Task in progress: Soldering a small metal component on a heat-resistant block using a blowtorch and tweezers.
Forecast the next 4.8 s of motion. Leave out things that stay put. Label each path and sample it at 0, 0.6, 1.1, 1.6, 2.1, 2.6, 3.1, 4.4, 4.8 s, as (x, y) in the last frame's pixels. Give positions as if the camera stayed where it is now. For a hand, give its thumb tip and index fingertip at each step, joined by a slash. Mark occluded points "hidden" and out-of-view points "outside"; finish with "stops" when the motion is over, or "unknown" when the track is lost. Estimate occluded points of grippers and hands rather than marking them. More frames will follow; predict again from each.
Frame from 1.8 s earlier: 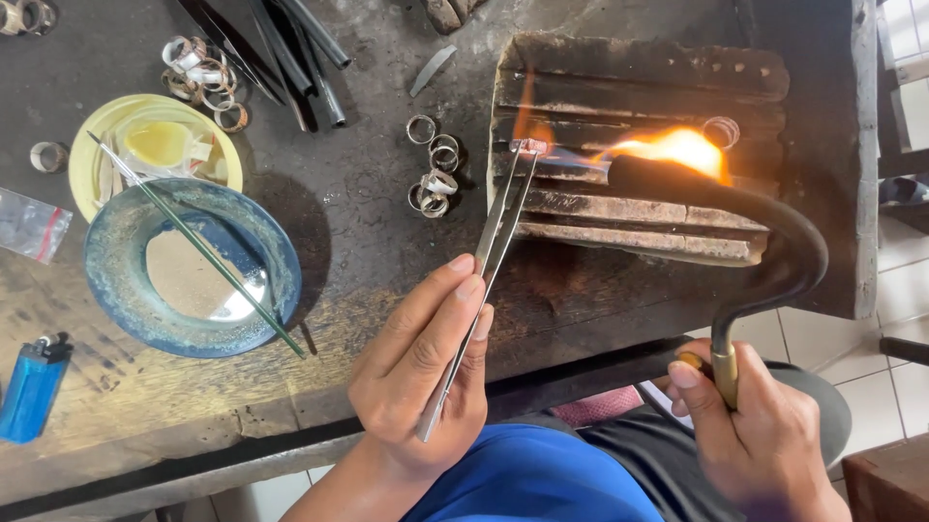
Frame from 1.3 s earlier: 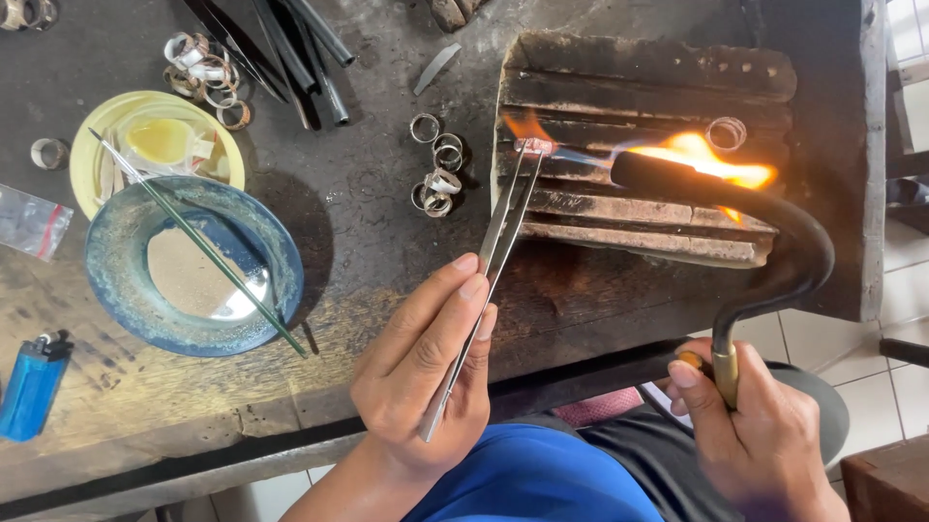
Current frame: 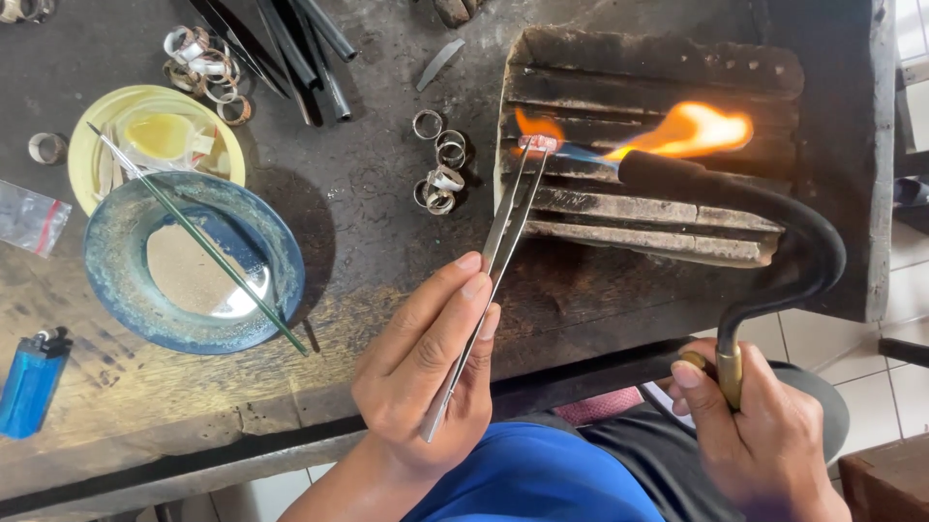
blowtorch with curved black neck and brass handle: (809, 261) (863, 259) (812, 259) (808, 260) (804, 262) (813, 262) (835, 263) (834, 252) (831, 250)

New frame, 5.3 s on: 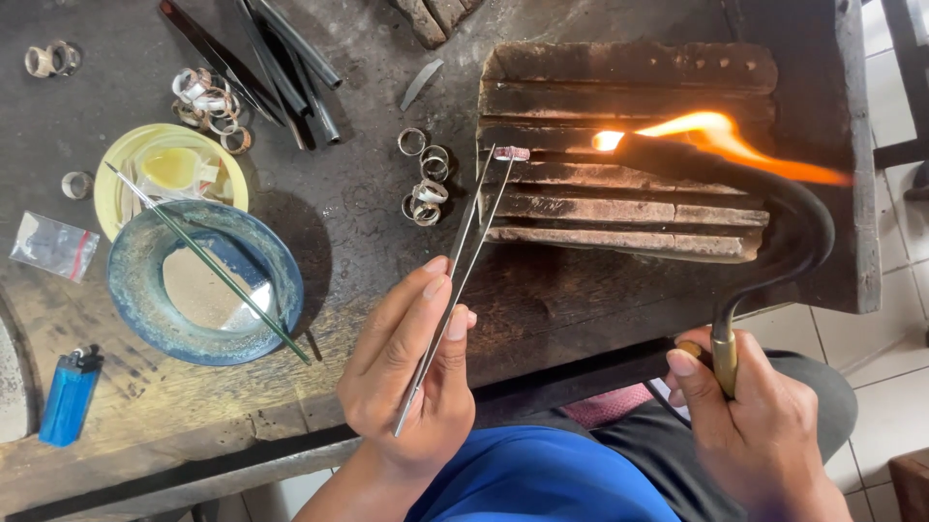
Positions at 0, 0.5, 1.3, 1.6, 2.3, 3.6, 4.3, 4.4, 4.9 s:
metal tweezers: (451, 287) (449, 282) (446, 282) (447, 283) (439, 288) (429, 295) (434, 301) stops
blowtorch with curved black neck and brass handle: (806, 241) (801, 240) (800, 240) (798, 238) (820, 212) (843, 221) (808, 252) (822, 253) outside
left hand: (458, 312)/(442, 289) (456, 309)/(444, 285) (449, 308)/(437, 283) (450, 309)/(438, 285) (444, 312)/(431, 288) (440, 313)/(421, 290) (442, 324)/(424, 301) (442, 324)/(429, 300) (446, 321)/(434, 296)
right hand: (686, 357)/(690, 352) (685, 357)/(690, 355) (683, 357)/(689, 353) (683, 355)/(688, 356) (684, 348)/(686, 353) (694, 364)/(696, 364) (701, 387)/(706, 376) (709, 384)/(718, 374) (736, 372)/(716, 408)

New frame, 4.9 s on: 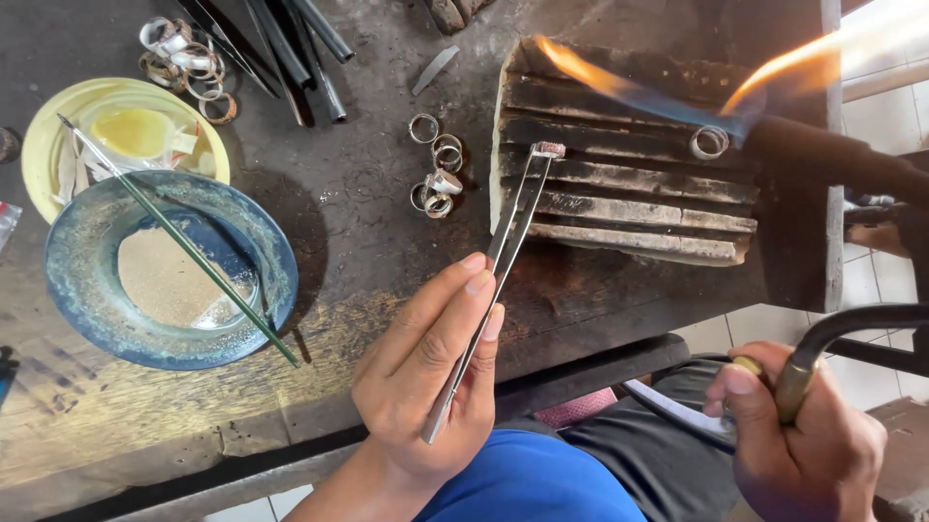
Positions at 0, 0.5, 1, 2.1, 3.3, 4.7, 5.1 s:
blowtorch with curved black neck and brass handle: (915, 283) (801, 264) (831, 269) (804, 267) (881, 259) (830, 272) (910, 277)
right hand: (741, 364)/(720, 399) (698, 375)/(699, 367) (706, 372)/(698, 374) (694, 375)/(692, 373) (713, 369)/(704, 363) (715, 383)/(719, 371) (738, 374)/(733, 368)

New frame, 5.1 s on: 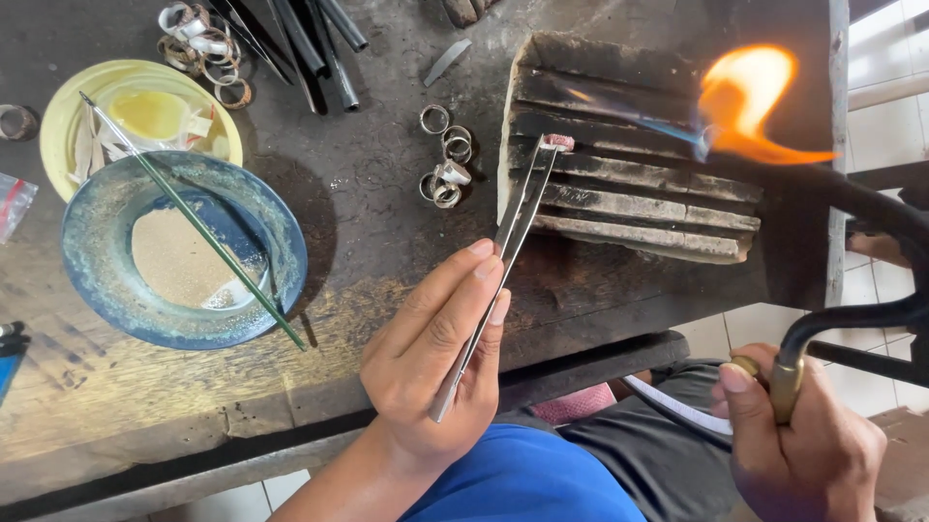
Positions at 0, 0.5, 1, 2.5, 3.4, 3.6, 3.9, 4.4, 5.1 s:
blowtorch with curved black neck and brass handle: (912, 276) (827, 274) (824, 275) (824, 272) (824, 273) (821, 273) (818, 274) (819, 272) (859, 272)
right hand: (739, 369)/(734, 363) (714, 379)/(716, 364) (714, 378)/(718, 361) (713, 374)/(715, 360) (714, 375)/(716, 358) (712, 374)/(714, 357) (712, 374)/(714, 357) (710, 375)/(715, 359) (719, 373)/(721, 362)

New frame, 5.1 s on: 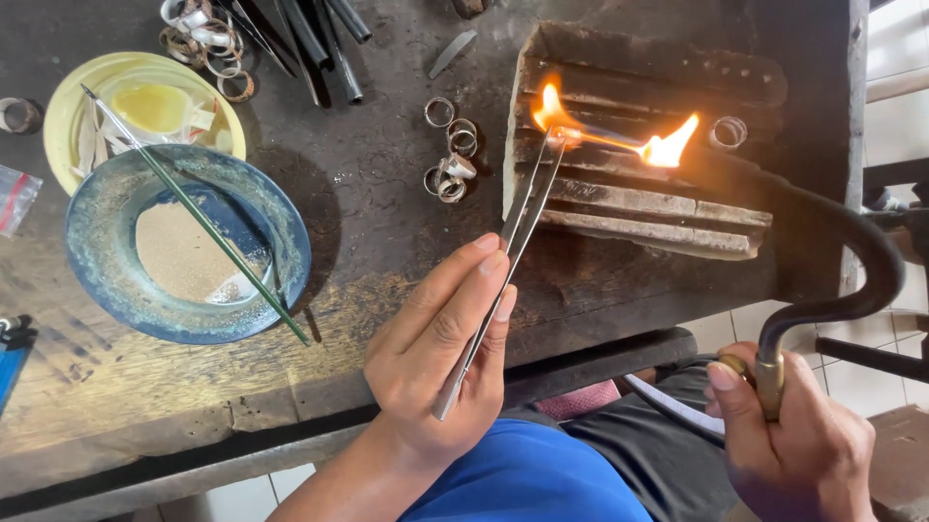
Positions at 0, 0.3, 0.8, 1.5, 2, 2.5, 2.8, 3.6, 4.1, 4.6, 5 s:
blowtorch with curved black neck and brass handle: (874, 270) (918, 277) (808, 262) (900, 262) (800, 267) (812, 268) stops
left hand: (505, 292)/(499, 265) (508, 298)/(501, 267) (510, 294)/(507, 267) (512, 296)/(505, 265) (514, 294)/(512, 267) (513, 294)/(507, 267) (512, 294)/(509, 262) (521, 292)/(517, 266) stops
right hand: (728, 372)/(729, 360) (756, 352)/(742, 361) (708, 373)/(713, 357) (733, 361)/(739, 347) (704, 371)/(707, 364) (702, 369)/(706, 356) (705, 370)/(710, 351) (706, 370)/(707, 354) (706, 368)/(707, 353) (705, 370)/(706, 357) (704, 369)/(704, 361)

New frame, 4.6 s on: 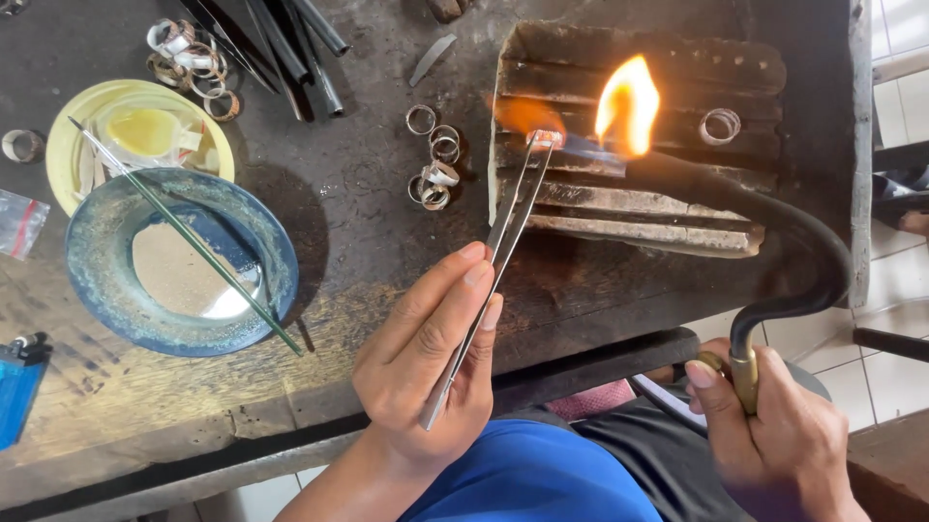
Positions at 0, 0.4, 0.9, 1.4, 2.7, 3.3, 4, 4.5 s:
blowtorch with curved black neck and brass handle: (822, 264) (823, 262) (827, 261) (826, 261) (841, 259) (826, 262) stops

